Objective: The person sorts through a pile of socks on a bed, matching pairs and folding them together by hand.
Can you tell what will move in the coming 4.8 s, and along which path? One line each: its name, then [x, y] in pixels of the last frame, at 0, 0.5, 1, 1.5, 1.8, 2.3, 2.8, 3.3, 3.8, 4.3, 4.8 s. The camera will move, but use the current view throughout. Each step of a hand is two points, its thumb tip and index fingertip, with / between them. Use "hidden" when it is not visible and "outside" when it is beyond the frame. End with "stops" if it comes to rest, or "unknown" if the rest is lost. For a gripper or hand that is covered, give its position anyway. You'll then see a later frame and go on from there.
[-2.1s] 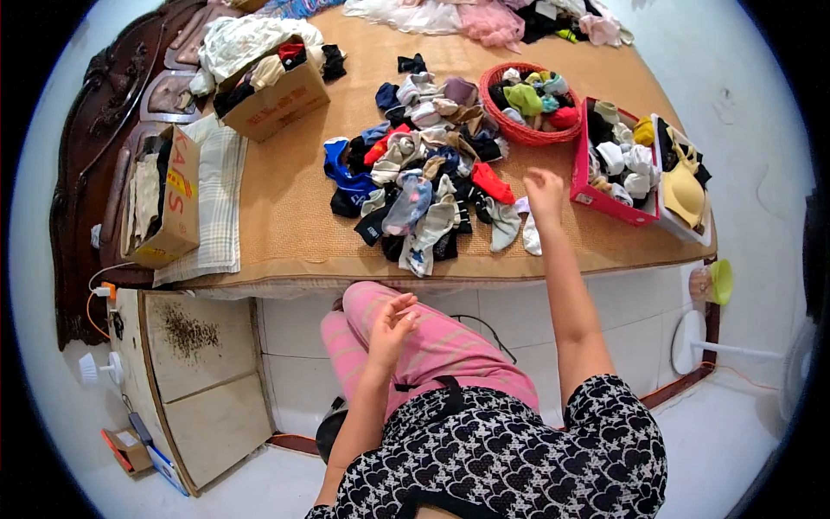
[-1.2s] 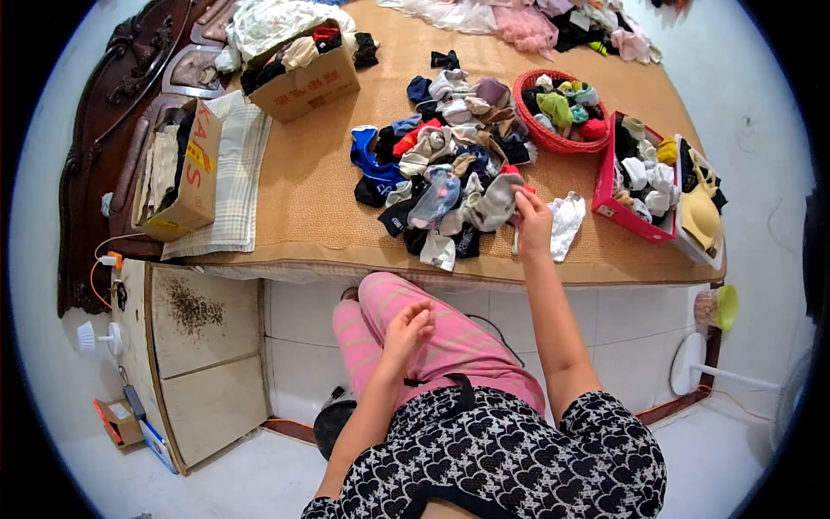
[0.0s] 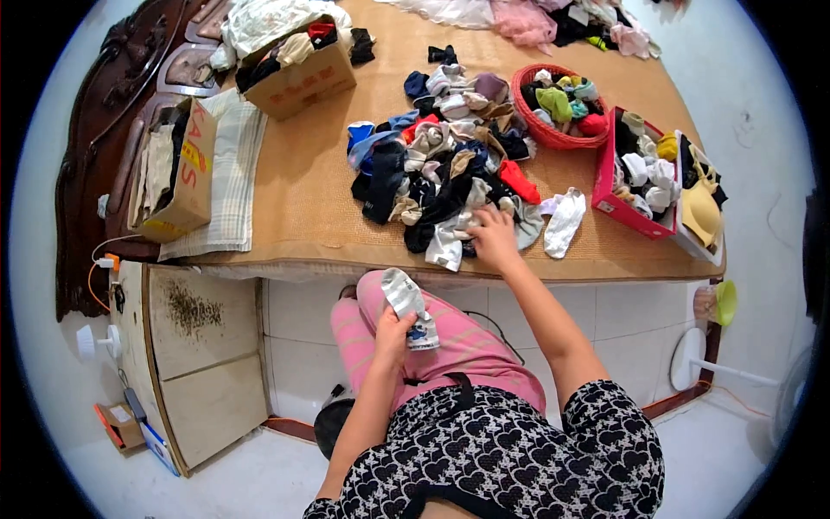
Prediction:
pale blue and pink sock: [370, 147] [370, 147] [370, 147] [370, 147] [370, 147] [370, 147] [370, 147] [370, 147] [325, 169] [316, 181] [316, 181]
plain white sock: [449, 240] [458, 240] [531, 193] [558, 209] stops
cream sock: [477, 195] [477, 195] [477, 195] [477, 195] [477, 195] [477, 195] [474, 208] [521, 220] [513, 222] stops
beige sock with dark stripes: hidden [512, 204] [512, 204] [512, 204] [512, 204] [520, 202] [533, 212] stops
beige sock with dark stripes: hidden hidden hidden hidden hidden hidden hidden hidden [392, 151] [412, 182] [408, 187]
dark navy sock: [384, 179] [384, 179] [384, 179] [384, 179] [384, 179] [384, 179] [384, 179] [384, 179] [340, 192] [333, 207] [333, 207]
royal blue lettered sock: [358, 135] [358, 135] [358, 135] [358, 135] [358, 135] [358, 135] [358, 135] [358, 135] [351, 132] [347, 169] [347, 169]
right hand: [476, 240]/[471, 233] [471, 251]/[465, 241] [562, 197]/[561, 193] [554, 240]/[555, 237] [519, 228]/[515, 223] [525, 222]/[528, 212] [473, 239]/[473, 228] [477, 203]/[475, 189] [349, 191]/[336, 169] [432, 182]/[435, 175] [450, 156]/[450, 143]

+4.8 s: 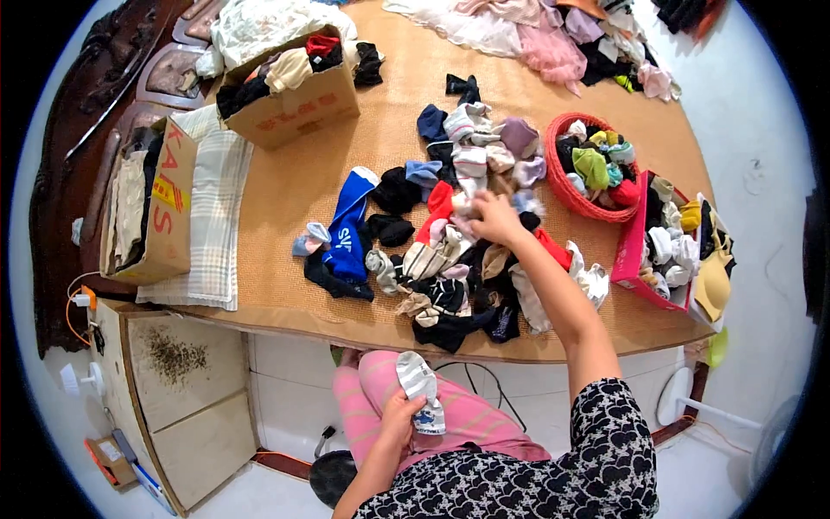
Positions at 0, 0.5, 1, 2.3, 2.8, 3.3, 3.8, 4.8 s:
white sock with blue print: [420, 391] [422, 392] [420, 390] [379, 269] stops
denim blue ankle sock: hidden hidden [510, 213] [518, 274] [515, 277] [524, 282] [416, 408] [404, 415]
denim blue ankle sock: [423, 173] [423, 173] [423, 173] [423, 173] [448, 159] [415, 395] [394, 398] [373, 406]
mauve sock: [520, 135] [514, 134] [508, 146] stops
left hand: [424, 399]/[426, 384] [425, 397]/[427, 384] [427, 398]/[427, 384] [413, 240]/[414, 233] [436, 178]/[438, 168] [386, 405]/[401, 373] [376, 403]/[392, 388] [352, 416]/[366, 399]
right hand: [472, 225]/[471, 207] [502, 156]/[506, 135] [514, 238]/[523, 231] [519, 286]/[528, 271] [515, 286]/[525, 269] [533, 281]/[531, 275] [422, 419]/[411, 413] [426, 426]/[405, 417]

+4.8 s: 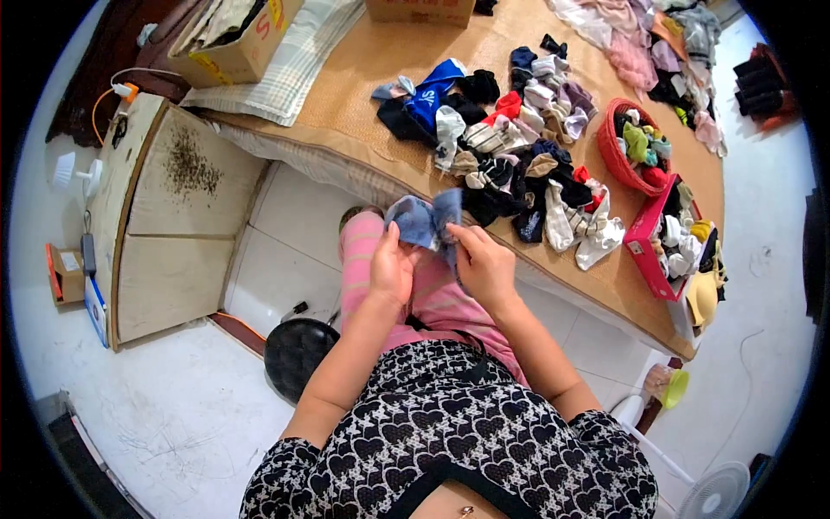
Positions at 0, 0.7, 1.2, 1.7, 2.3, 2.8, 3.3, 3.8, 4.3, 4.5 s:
denim blue ankle sock: [449, 227] [470, 253] [462, 257] [443, 257] [449, 253] [451, 247] [455, 257] [450, 273] [441, 269] [445, 256]
denim blue ankle sock: [412, 222] [470, 253] [462, 257] [443, 257] [449, 253] [451, 247] [455, 257] [451, 273] [441, 269] [445, 256]
left hand: [389, 223]/[407, 214] [461, 276]/[470, 251] [445, 263]/[450, 247] [424, 239]/[455, 250] [452, 262]/[458, 254] [447, 263]/[459, 253] [458, 272]/[464, 259] [447, 270]/[455, 255] [442, 262]/[430, 245] [443, 262]/[422, 248]
right hand: [465, 247]/[452, 226] [477, 231]/[466, 218] [466, 262]/[460, 230] [457, 289]/[446, 285] [458, 269]/[465, 254] [467, 288]/[463, 275] [469, 275]/[478, 255] [459, 291]/[466, 259] [447, 290]/[455, 257] [458, 265]/[464, 252]

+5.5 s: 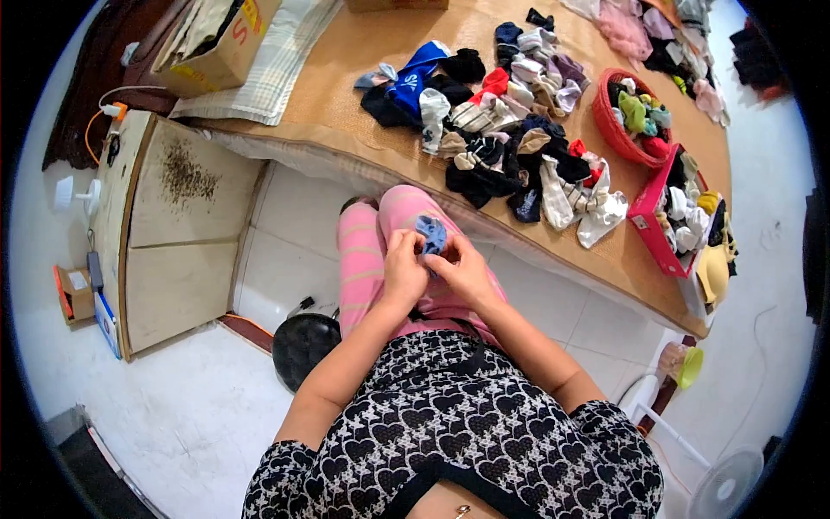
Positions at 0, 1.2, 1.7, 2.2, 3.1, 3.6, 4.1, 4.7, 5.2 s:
denim blue ankle sock: [431, 236] [431, 235] [439, 255] [440, 278] [661, 124] [674, 141] stops
denim blue ankle sock: [431, 236] [431, 235] [439, 255] [440, 278] [661, 124] [674, 141] stops
beige sock with dark stripes: [578, 199] [578, 199] [578, 199] [578, 199] [578, 199] [536, 160] [479, 117] [468, 119] [446, 178]
beige sock with dark stripes: [469, 117] [469, 117] [469, 117] [469, 117] [469, 117] [469, 117] [466, 119] [462, 122] [443, 210]
left hand: [422, 254]/[422, 245] [416, 249]/[415, 230] [420, 252]/[436, 239] [434, 260]/[452, 259] [451, 244]/[457, 237] [445, 239]/[452, 234] [444, 235]/[451, 232] [441, 236]/[450, 231] [405, 194]/[450, 203]
right hand: [428, 258]/[439, 253] [452, 246]/[452, 245] [464, 237]/[456, 243] [446, 234]/[438, 245] [645, 135]/[647, 135] [587, 191]/[588, 191] [491, 114]/[503, 101] [480, 131]/[486, 111] [480, 207]/[465, 199]

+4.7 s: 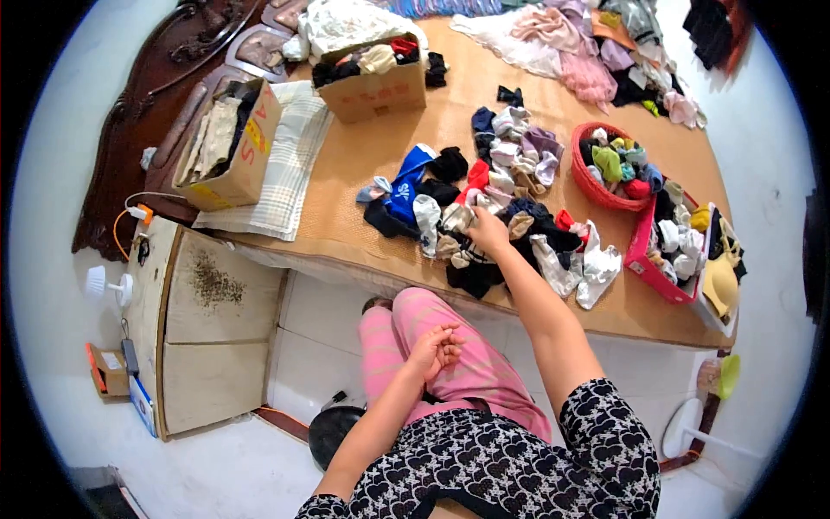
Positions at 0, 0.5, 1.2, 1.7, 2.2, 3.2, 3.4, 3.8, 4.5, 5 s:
beige sock with dark stripes: [458, 218] [437, 285] [462, 317] [457, 310] [425, 333] [427, 335] [431, 333] [440, 341] [449, 336] [452, 337]
beige sock with dark stripes: [454, 221] [441, 311] [425, 322] [431, 327] [421, 328] [428, 334] [433, 332] [442, 340] [451, 336] [454, 337]
left hand: [446, 330]/[455, 324] [407, 302]/[447, 303] [422, 332]/[427, 314] [424, 329]/[435, 319] [416, 325]/[430, 318] [432, 333]/[443, 324] [434, 337]/[449, 327] [443, 340]/[456, 335] [450, 342]/[455, 329] [451, 345]/[458, 331]
right hand: [469, 228]/[472, 208] [471, 304]/[456, 301] [468, 297]/[459, 300] [460, 301]/[462, 296] [436, 337]/[430, 331] [455, 361]/[452, 327] [465, 363]/[445, 341] [462, 370]/[460, 365] [464, 355]/[467, 349] [469, 358]/[465, 345]

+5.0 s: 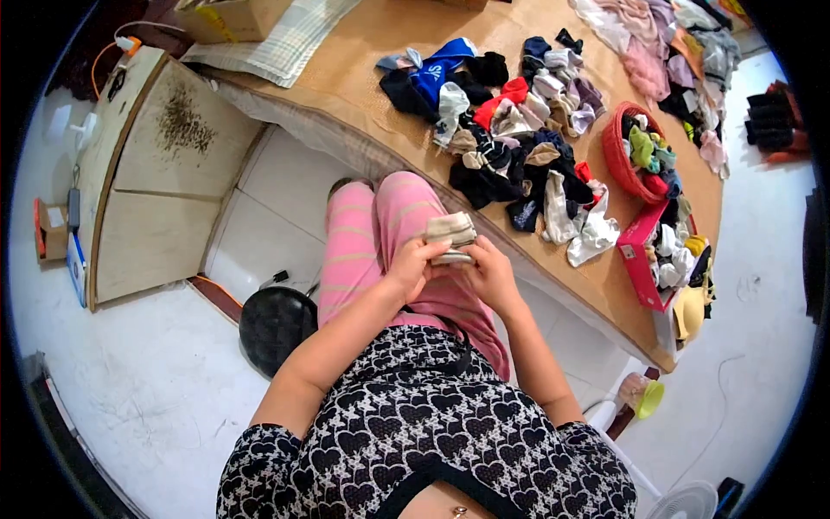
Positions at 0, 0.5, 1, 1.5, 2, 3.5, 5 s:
beige sock with dark stripes: [450, 237] [454, 243] [449, 240] [466, 241] [473, 264] [486, 247] [651, 167]
beige sock with dark stripes: [450, 237] [454, 243] [449, 240] [466, 241] [473, 264] [486, 247] [651, 167]
left hand: [446, 246]/[456, 233] [454, 254]/[463, 237] [449, 251]/[453, 232] [444, 226]/[457, 228] [469, 255]/[475, 247] [472, 250]/[471, 235] [445, 224]/[445, 222]
right hand: [460, 267]/[461, 251] [466, 254]/[470, 237] [463, 256]/[468, 246] [473, 247]/[476, 231] [481, 259]/[470, 239] [488, 251]/[493, 240] [428, 162]/[425, 153]

